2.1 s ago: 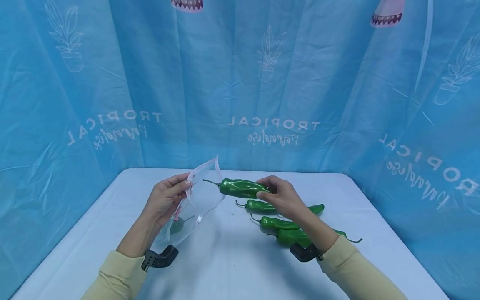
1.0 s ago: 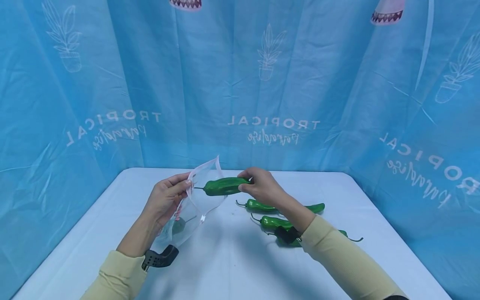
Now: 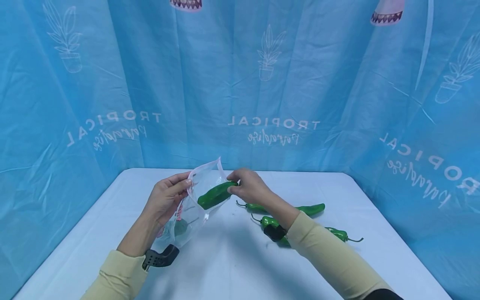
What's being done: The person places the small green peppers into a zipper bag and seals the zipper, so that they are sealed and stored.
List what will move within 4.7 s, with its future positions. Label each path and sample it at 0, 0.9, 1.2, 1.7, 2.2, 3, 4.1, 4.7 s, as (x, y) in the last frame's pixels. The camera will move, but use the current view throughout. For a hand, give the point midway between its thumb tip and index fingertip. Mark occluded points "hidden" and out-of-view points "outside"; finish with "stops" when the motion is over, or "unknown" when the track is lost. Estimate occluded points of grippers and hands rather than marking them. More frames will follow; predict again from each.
green pepper: (217, 195) (197, 212) stops
green pepper: (285, 242) (285, 242) (285, 242) (285, 242) (285, 242) (285, 242) (299, 239) (299, 239)
right hand: (222, 185) (236, 191) (243, 195) (258, 201) (271, 208) (290, 222) (297, 234) (299, 237)

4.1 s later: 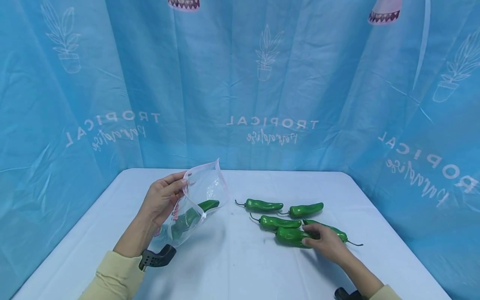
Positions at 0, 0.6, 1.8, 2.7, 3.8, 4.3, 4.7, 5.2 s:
green pepper: (295, 237) (296, 237) (292, 233) (280, 216) (256, 193) (244, 189) (237, 188) (229, 187)
right hand: (295, 233) (297, 236) (295, 232) (284, 214) (262, 192) (250, 188) (242, 187) (233, 186)

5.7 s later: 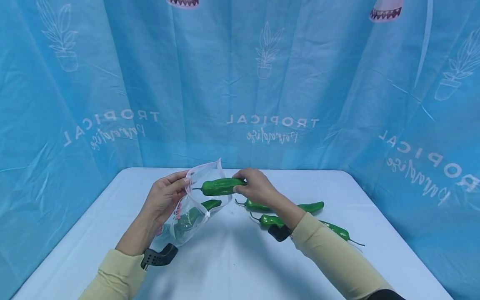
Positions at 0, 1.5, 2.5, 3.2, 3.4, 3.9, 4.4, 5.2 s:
green pepper: (223, 187) (213, 188) (190, 218) stops
right hand: (228, 184) (215, 180) (235, 186) (264, 199) (270, 203) (278, 212) (282, 218) (283, 222)

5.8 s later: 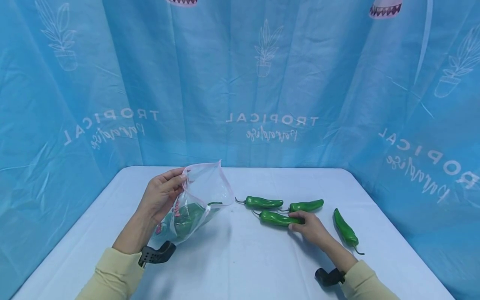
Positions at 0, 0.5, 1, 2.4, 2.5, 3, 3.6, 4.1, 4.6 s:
green pepper: (280, 219) (279, 218) (278, 211) (255, 191) (253, 190) (241, 187) (229, 184) (221, 186) (214, 187)
right hand: (282, 219) (282, 216) (280, 210) (261, 190) (259, 189) (248, 185) (235, 181) (225, 182) (216, 183)

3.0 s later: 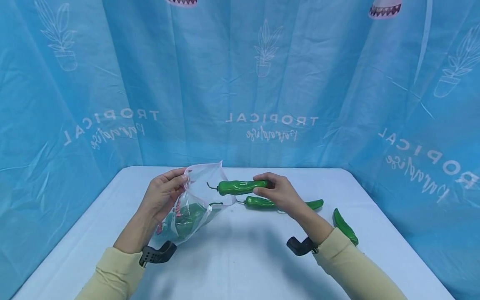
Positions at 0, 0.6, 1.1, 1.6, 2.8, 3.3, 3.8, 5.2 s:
green pepper: (241, 187) (230, 184) (221, 186) (214, 188) (203, 200) (201, 202) (199, 204) (198, 207)
right hand: (248, 185) (235, 181) (225, 182) (216, 183) (251, 192) (275, 207) (294, 212) (342, 228)

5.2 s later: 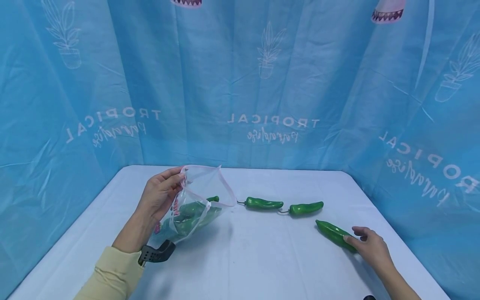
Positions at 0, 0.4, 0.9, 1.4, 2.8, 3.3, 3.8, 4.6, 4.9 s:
green pepper: (337, 235) (336, 234) (336, 235) (329, 225) (266, 197) (246, 191) (232, 189) (218, 193) (213, 192)
right hand: (342, 231) (341, 234) (339, 236) (329, 226) (271, 197) (252, 190) (238, 187) (220, 188) (214, 188)

